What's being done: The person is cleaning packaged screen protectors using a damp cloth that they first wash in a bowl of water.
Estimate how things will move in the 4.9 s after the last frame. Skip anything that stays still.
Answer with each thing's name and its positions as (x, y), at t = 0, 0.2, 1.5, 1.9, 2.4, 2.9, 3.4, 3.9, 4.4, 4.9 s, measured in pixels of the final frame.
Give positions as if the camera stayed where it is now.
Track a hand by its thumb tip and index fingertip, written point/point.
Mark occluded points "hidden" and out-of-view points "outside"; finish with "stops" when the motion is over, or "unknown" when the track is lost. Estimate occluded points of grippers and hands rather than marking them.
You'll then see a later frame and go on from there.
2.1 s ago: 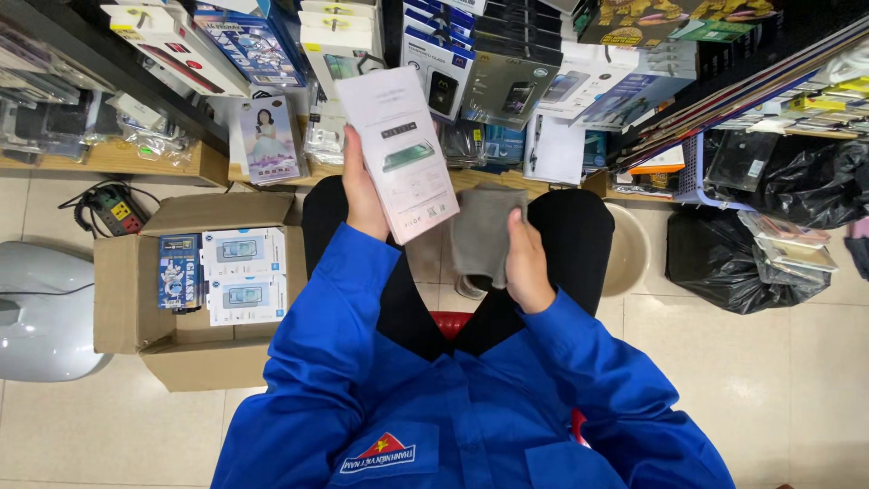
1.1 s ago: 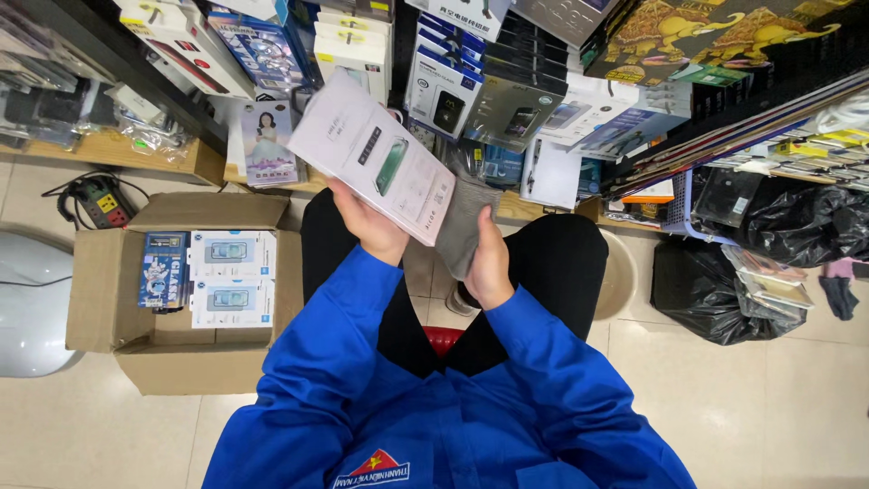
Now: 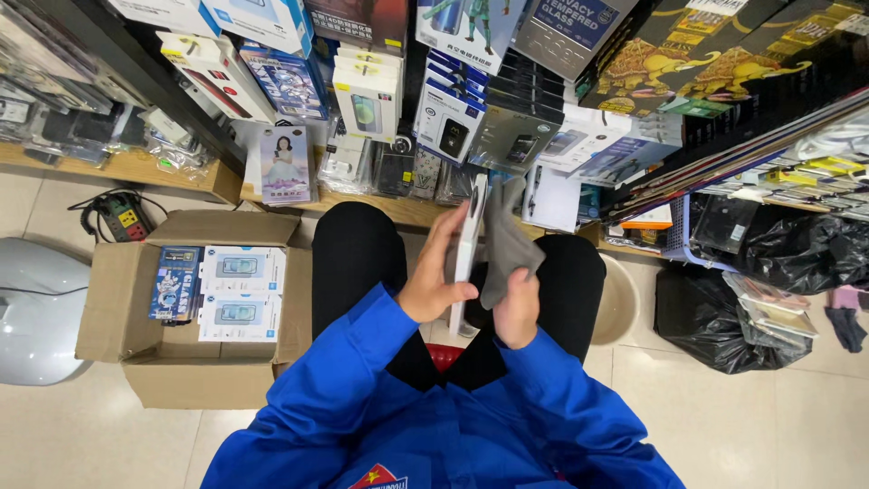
lilac screen protector box with woman picture: (468, 249) (447, 279) (403, 278) (400, 250) (430, 198) (439, 191) (458, 184) (446, 187) (278, 190) (386, 176)
grey cleaning cloth: (506, 242) (461, 241) (530, 225) (527, 229) (523, 230) (457, 289) (461, 292) (470, 290) (493, 263) (498, 258)
left hand: (476, 297)/(463, 208) (457, 260)/(463, 222) (318, 265)/(441, 199) (327, 205)/(449, 179) (461, 207)/(386, 107) (472, 177)/(390, 125) (433, 199)/(399, 142) (426, 191)/(406, 161) (271, 191)/(252, 189) (369, 166)/(364, 154)
right hand: (524, 276)/(501, 236) (460, 302)/(454, 243) (579, 205)/(547, 197) (579, 212)/(549, 196) (565, 208)/(545, 209) (452, 260)/(450, 244) (464, 257)/(463, 243) (464, 265)/(459, 252) (510, 235)/(501, 230) (512, 231)/(500, 232)

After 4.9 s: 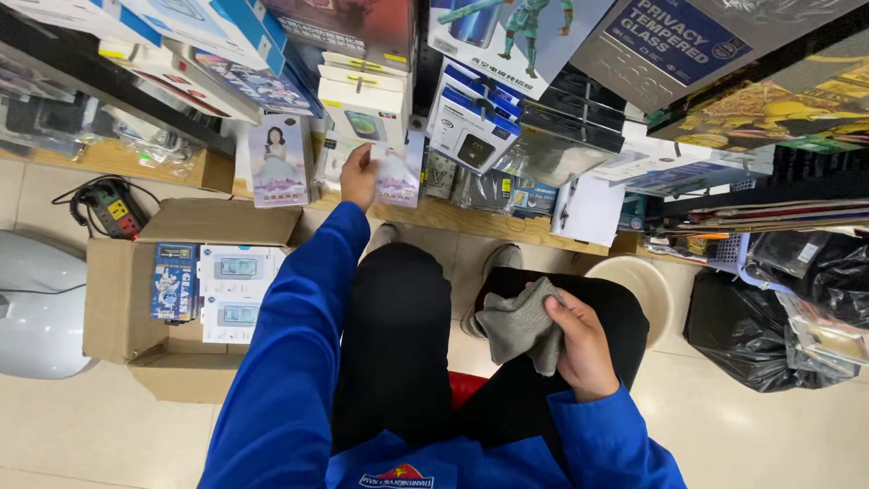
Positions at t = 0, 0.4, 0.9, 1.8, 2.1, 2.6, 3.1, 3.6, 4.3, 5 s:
lilac screen protector box with woman picture: (277, 159) (277, 159) (277, 159) (277, 159) (277, 159) (282, 159) (276, 159) (260, 236) (491, 297) (468, 313)
grey cleaning cloth: (523, 323) (526, 313) (503, 305) (484, 319) (512, 292) (533, 282) (534, 282) (522, 292) (573, 336) (458, 387)
left hand: (376, 159)/(369, 144) (393, 181)/(382, 150) (498, 306)/(503, 258) (454, 296)/(440, 287) (304, 225)/(294, 214) (285, 195)/(288, 201) (275, 185)/(281, 195) (267, 285)/(269, 262) (416, 318)/(465, 276) (409, 325)/(481, 311)
right hand: (543, 293)/(528, 288) (560, 291)/(542, 282) (522, 272)/(505, 261) (537, 302)/(503, 277) (553, 283)/(529, 260) (577, 268)/(558, 252) (577, 271)/(561, 255) (561, 279)/(543, 261) (548, 341)/(557, 297) (442, 437)/(412, 384)

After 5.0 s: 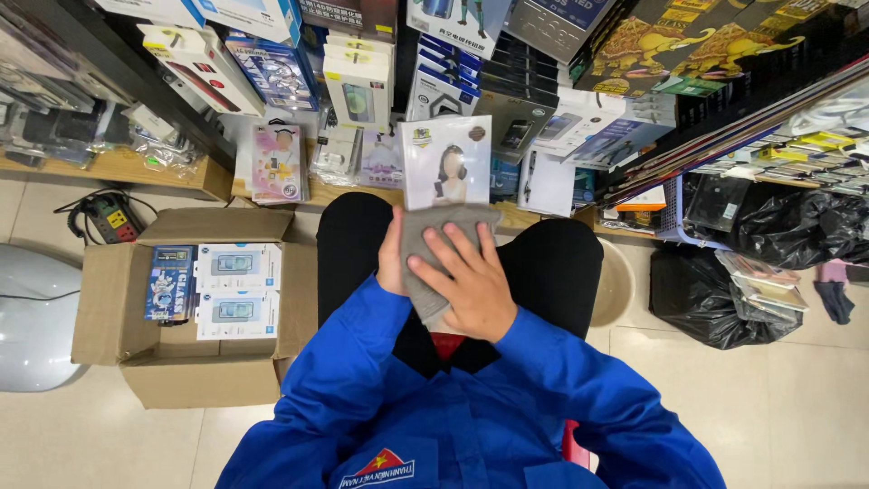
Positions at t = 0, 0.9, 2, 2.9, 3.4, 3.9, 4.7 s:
lilac screen protector box with woman picture: (448, 201) (466, 217) (420, 197) (446, 229) (391, 186) (444, 247) (406, 194)
grey cleaning cloth: (445, 258) (448, 250) (440, 301) (478, 201) (477, 277) (513, 207) (463, 297)
left hand: (403, 203)/(457, 193) (431, 231)/(470, 210) (376, 201)/(425, 175) (421, 225)/(444, 189) (347, 184)/(380, 152) (402, 212)/(415, 184) (359, 181)/(389, 169)
right hand: (435, 301)/(409, 259) (439, 301)/(414, 244) (443, 353)/(414, 295) (447, 243)/(444, 194) (501, 276)/(491, 264) (511, 257)/(514, 195) (477, 318)/(461, 277)

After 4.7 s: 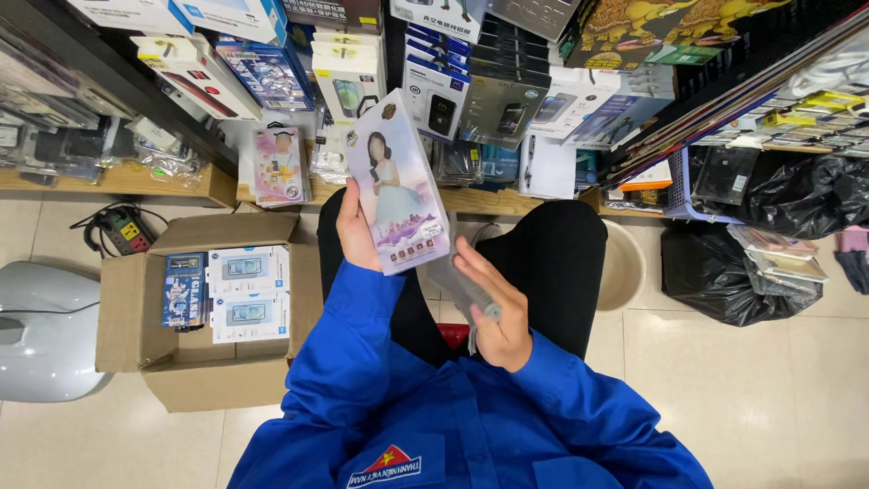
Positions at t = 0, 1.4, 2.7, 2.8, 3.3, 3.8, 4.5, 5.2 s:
lilac screen protector box with woman picture: (398, 183) (459, 229) (477, 237) (480, 239) (450, 216) (444, 218) (439, 208) (443, 226)
grey cleaning cloth: (458, 281) (491, 243) (518, 202) (523, 196) (530, 164) (502, 174) (506, 250) (511, 264)
left hand: (351, 174)/(380, 160) (458, 312)/(463, 206) (488, 287)/(489, 222) (491, 285)/(493, 224) (475, 245)/(486, 195) (475, 248)/(470, 203) (459, 235)/(429, 223) (470, 247)/(433, 248)
right hand: (472, 301)/(455, 262) (487, 279)/(479, 238) (535, 218)/(517, 192) (535, 210)/(515, 185) (537, 185)/(527, 147) (508, 194)/(491, 164) (513, 260)/(501, 227) (514, 243)/(498, 224)

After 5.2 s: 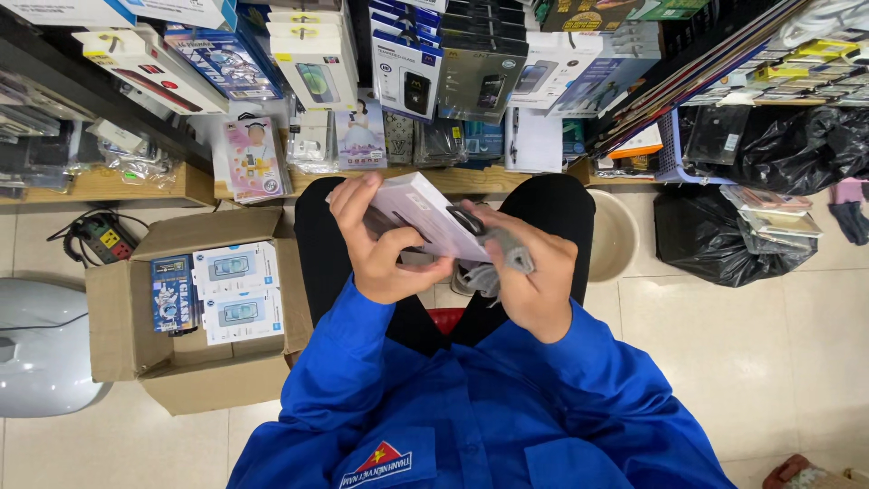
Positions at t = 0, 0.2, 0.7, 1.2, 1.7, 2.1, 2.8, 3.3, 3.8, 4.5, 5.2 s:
lilac screen protector box with woman picture: (421, 220) (428, 199) (425, 195) (395, 213) (382, 206) (433, 236) (361, 214) (424, 240) (410, 222) (350, 205) (355, 223)
grey cleaning cloth: (493, 258) (508, 230) (441, 215) (419, 273) (477, 277) (429, 193) (430, 298) (451, 169) (413, 271) (477, 271) (443, 239)
left hand: (451, 240)/(412, 244) (455, 235)/(411, 216) (431, 220)/(407, 154) (384, 189)/(366, 163) (354, 174)/(340, 164) (427, 207)/(399, 163) (306, 177)/(344, 157) (380, 190)/(423, 173) (365, 192)/(414, 159) (269, 199)/(314, 160) (285, 220)/(339, 170)
right hand: (493, 236)/(477, 215) (528, 206)/(511, 206) (451, 239)/(429, 207) (420, 304)/(401, 272) (510, 260)/(493, 254) (434, 220)/(414, 187) (438, 321)/(414, 297) (425, 239)/(411, 169) (389, 339)/(359, 293) (516, 260)/(487, 258) (426, 292)/(426, 240)

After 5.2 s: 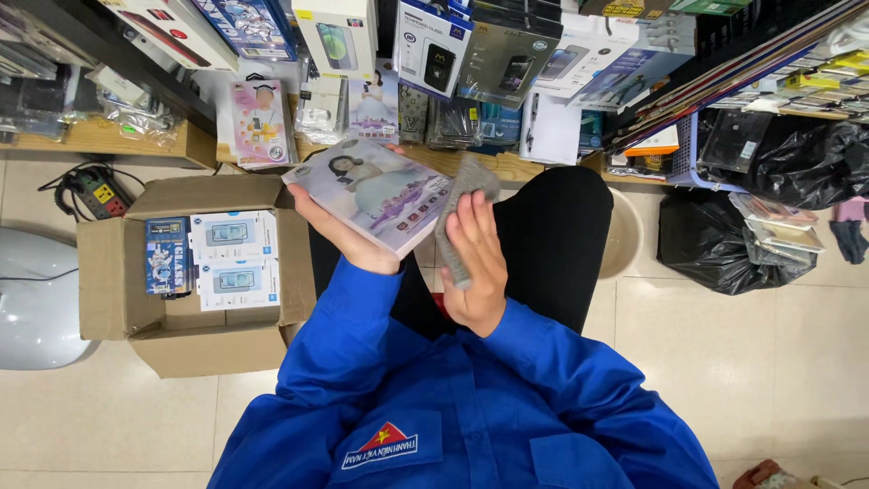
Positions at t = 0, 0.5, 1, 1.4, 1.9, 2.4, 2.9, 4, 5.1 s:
lilac screen protector box with woman picture: (369, 194) (373, 202) (382, 206) (416, 167) (421, 182) (460, 236) (447, 206) (441, 237) (445, 248)
grey cleaning cloth: (463, 217) (456, 241) (483, 225) (512, 244) (433, 260) (508, 133) (430, 253) (480, 182) (451, 163)
left hand: (299, 184)/(355, 137) (304, 193)/(372, 142) (291, 189)/(368, 133) (335, 154)/(359, 122) (359, 162)/(442, 142) (429, 203)/(462, 170) (397, 193)/(444, 176) (408, 185)/(450, 159) (408, 192)/(429, 139)
right hand: (441, 271)/(445, 217) (440, 293)/(440, 244) (498, 223)/(480, 201) (514, 222)/(498, 208) (414, 331)/(396, 278) (488, 182)/(485, 117) (414, 299)/(392, 254) (427, 248)/(421, 186) (449, 257)/(430, 172)

